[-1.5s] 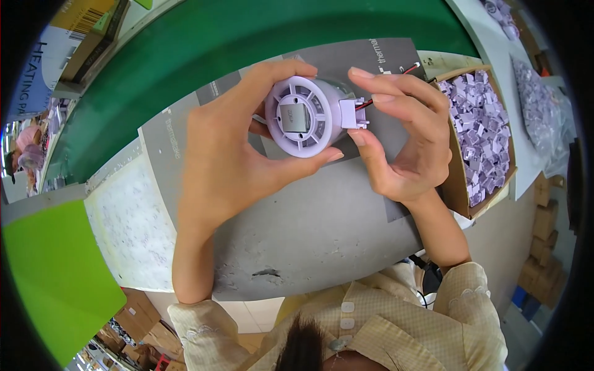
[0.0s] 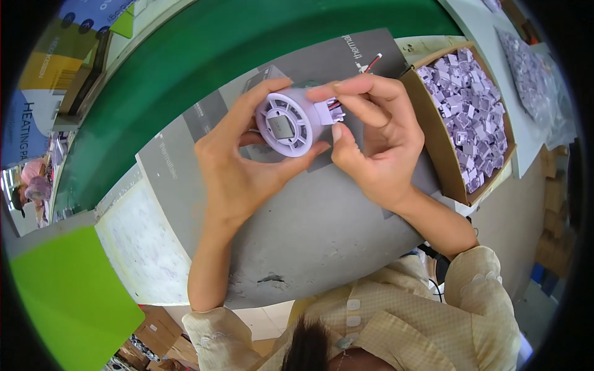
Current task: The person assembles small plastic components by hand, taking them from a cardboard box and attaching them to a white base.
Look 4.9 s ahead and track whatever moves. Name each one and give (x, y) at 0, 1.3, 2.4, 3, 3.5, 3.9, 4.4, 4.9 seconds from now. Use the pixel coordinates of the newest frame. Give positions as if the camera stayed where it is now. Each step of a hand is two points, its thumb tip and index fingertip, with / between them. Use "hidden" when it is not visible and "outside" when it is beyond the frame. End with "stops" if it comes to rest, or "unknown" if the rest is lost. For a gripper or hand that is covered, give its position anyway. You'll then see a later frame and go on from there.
lavender round fan housing with wires: (290, 122) (292, 120) (101, 153) stops
lavender round fan housing with wires: hidden hidden hidden hidden hidden hidden (222, 220) (231, 212)
small lavender plastic hinge piece: hidden hidden hidden (438, 154) (288, 160) (278, 108) (278, 117) (286, 105)
left hand: (316, 141)/(286, 83) (325, 146)/(276, 74) outside (255, 7)/(242, 1) (232, 184)/(224, 178) (258, 217)/(263, 193) (260, 163)/(267, 171) (256, 127)/(265, 131)
right hand: (333, 127)/(343, 84) (347, 128)/(343, 79) (451, 124)/(448, 106) (442, 155)/(438, 139) (293, 166)/(274, 150) (292, 101)/(272, 92) (289, 127)/(270, 100) (293, 118)/(282, 82)

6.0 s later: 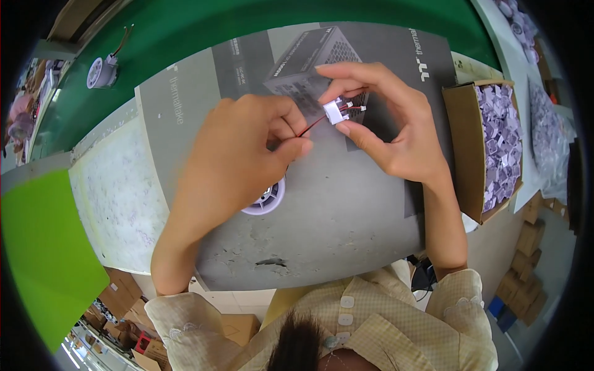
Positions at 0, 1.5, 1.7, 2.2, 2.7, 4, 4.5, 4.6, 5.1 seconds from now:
lavender round fan housing with wires: (263, 192) (272, 151) (275, 141) (299, 132) (314, 129) (330, 166) (348, 143) (349, 142) (356, 142)
small lavender plastic hinge piece: (336, 111) (312, 132) (319, 124) (344, 110) (365, 109) (387, 150) (415, 121) (415, 119) (416, 125)
left hand: (304, 155)/(295, 142) (267, 189)/(278, 121) (275, 185)/(278, 112) (304, 182)/(300, 96) (308, 176)/(310, 77) (332, 208)/(344, 97) (344, 185)/(356, 84) (342, 183)/(358, 81) (339, 178)/(366, 85)
right hand: (349, 123)/(327, 74) (326, 143)/(310, 113) (330, 132)/(321, 117) (350, 127)/(345, 105) (372, 123)/(367, 105) (379, 162)/(387, 151) (390, 142)/(413, 90) (391, 142)/(416, 82) (403, 143)/(419, 95)

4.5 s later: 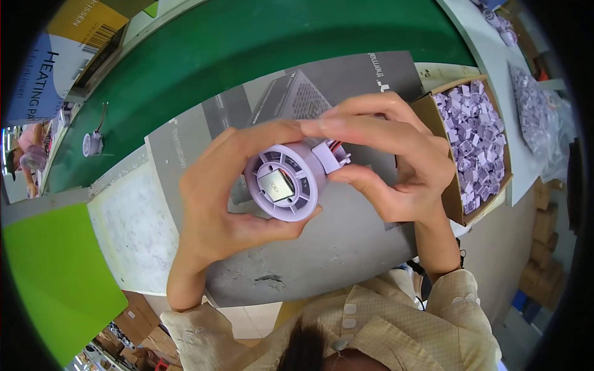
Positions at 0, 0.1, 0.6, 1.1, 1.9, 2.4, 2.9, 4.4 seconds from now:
lavender round fan housing with wires: (286, 180) (288, 179) (292, 179) (123, 110) (118, 122) stops
lavender round fan housing with wires: hidden hidden hidden outside (291, 35) (262, 94) hidden (235, 205)
small lavender plastic hinge piece: (329, 156) (331, 154) (336, 157) (135, 93) (127, 104) stops
small lavender plastic hinge piece: hidden hidden hidden hidden hidden hidden (351, 189) (325, 115)
left hand: (305, 208)/(292, 134) (305, 207)/(293, 131) (302, 203)/(298, 133) (135, 123)/(123, 93) outside (265, 122)/(255, 76) (253, 184)/(244, 171) (298, 139)/(299, 135)
right hand: (328, 172)/(331, 130) (332, 170)/(333, 123) (344, 169)/(339, 132) (450, 141)/(453, 117) (451, 147)/(450, 128) (468, 157)/(463, 136) (358, 206)/(341, 157) (338, 124)/(318, 91)

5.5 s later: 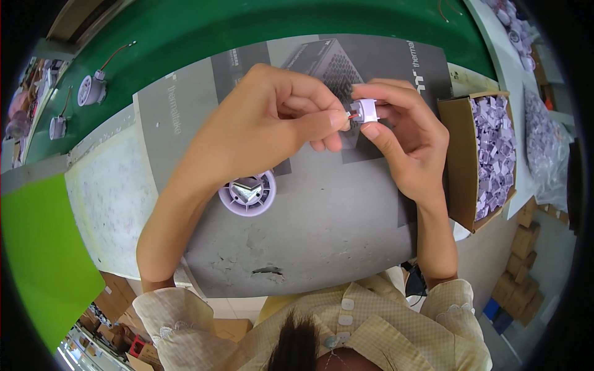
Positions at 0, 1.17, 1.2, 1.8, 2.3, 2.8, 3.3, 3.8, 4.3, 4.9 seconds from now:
lavender round fan housing with wires: (247, 190) hidden hidden (247, 193) (258, 169) (263, 167) (268, 165) (276, 159) (277, 165) (276, 165)
small lavender plastic hinge piece: (364, 111) (355, 113) (357, 111) (350, 129) (328, 142) (305, 154) (313, 147) (325, 144) (324, 153) (320, 147)
left hand: (346, 120)/(339, 124) (324, 117)/(325, 110) (323, 117)/(325, 110) (315, 161)/(304, 146) (283, 227)/(278, 160) (245, 216)/(260, 162) (249, 188)/(273, 134) (266, 195)/(298, 136) (254, 176)/(269, 148) (292, 149)/(296, 151)
right hand: (361, 126)/(361, 88) (353, 128)/(356, 93) (354, 126)/(358, 90) (351, 144)/(345, 107) (342, 152)/(332, 134) (317, 165)/(304, 145) (321, 159)/(303, 124) (340, 155)/(327, 134) (333, 163)/(316, 144) (328, 159)/(321, 128)

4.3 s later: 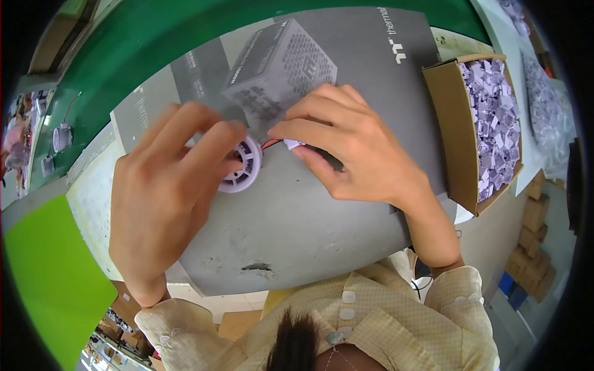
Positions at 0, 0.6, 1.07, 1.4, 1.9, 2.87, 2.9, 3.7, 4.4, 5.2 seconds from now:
lavender round fan housing with wires: (236, 164) (237, 163) (237, 163) (249, 144) (256, 141) (271, 163) (272, 163) (276, 156) (236, 268) (223, 358)
small lavender plastic hinge piece: (293, 143) (286, 137) (276, 146) (294, 128) (306, 120) (327, 146) (327, 146) (330, 139) (279, 265) (247, 343)
left hand: (219, 177)/(224, 148) (256, 144)/(260, 146) (240, 191)/(240, 126) (256, 190)/(244, 103) (268, 195)/(249, 94) (281, 209)/(266, 102) (280, 210)/(266, 103) (293, 206)/(277, 101) (277, 294)/(195, 204) outside/(193, 324)
right hand: (307, 152)/(281, 134) (299, 149)/(282, 117) (286, 157)/(262, 110) (308, 142)/(296, 111) (312, 141)/(312, 101) (326, 159)/(331, 143) (325, 164)/(331, 149) (329, 157)/(338, 138) (290, 271)/(280, 277) (255, 333)/(242, 354)

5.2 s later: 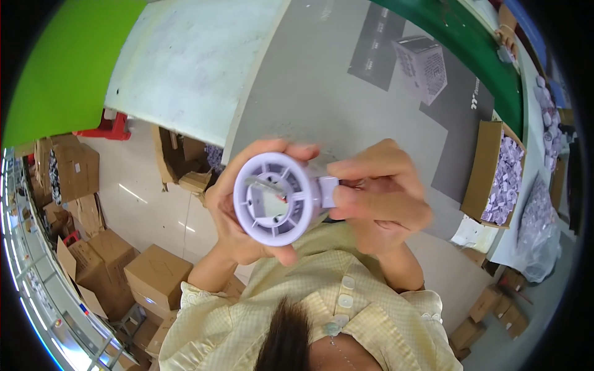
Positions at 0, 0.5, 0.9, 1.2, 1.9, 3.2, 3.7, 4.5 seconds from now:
lavender round fan housing with wires: (276, 198) (221, 205) (224, 169) (225, 166) (225, 169) (194, 204) outside outside
small lavender plastic hinge piece: (328, 192) (228, 183) (237, 145) (238, 143) (234, 153) (238, 198) outside hidden
left hand: (290, 291)/(273, 134) (247, 203)/(225, 182) (256, 169)/(228, 146) (257, 165)/(228, 143) (253, 171)/(225, 151) (217, 245)/(220, 172) outside outside
right hand: (331, 191)/(329, 194) (233, 184)/(226, 177) (260, 155)/(257, 152) (271, 160)/(269, 153) (247, 165)/(248, 156) (305, 224)/(292, 209) (497, 184)/(504, 171) (492, 178)/(500, 167)

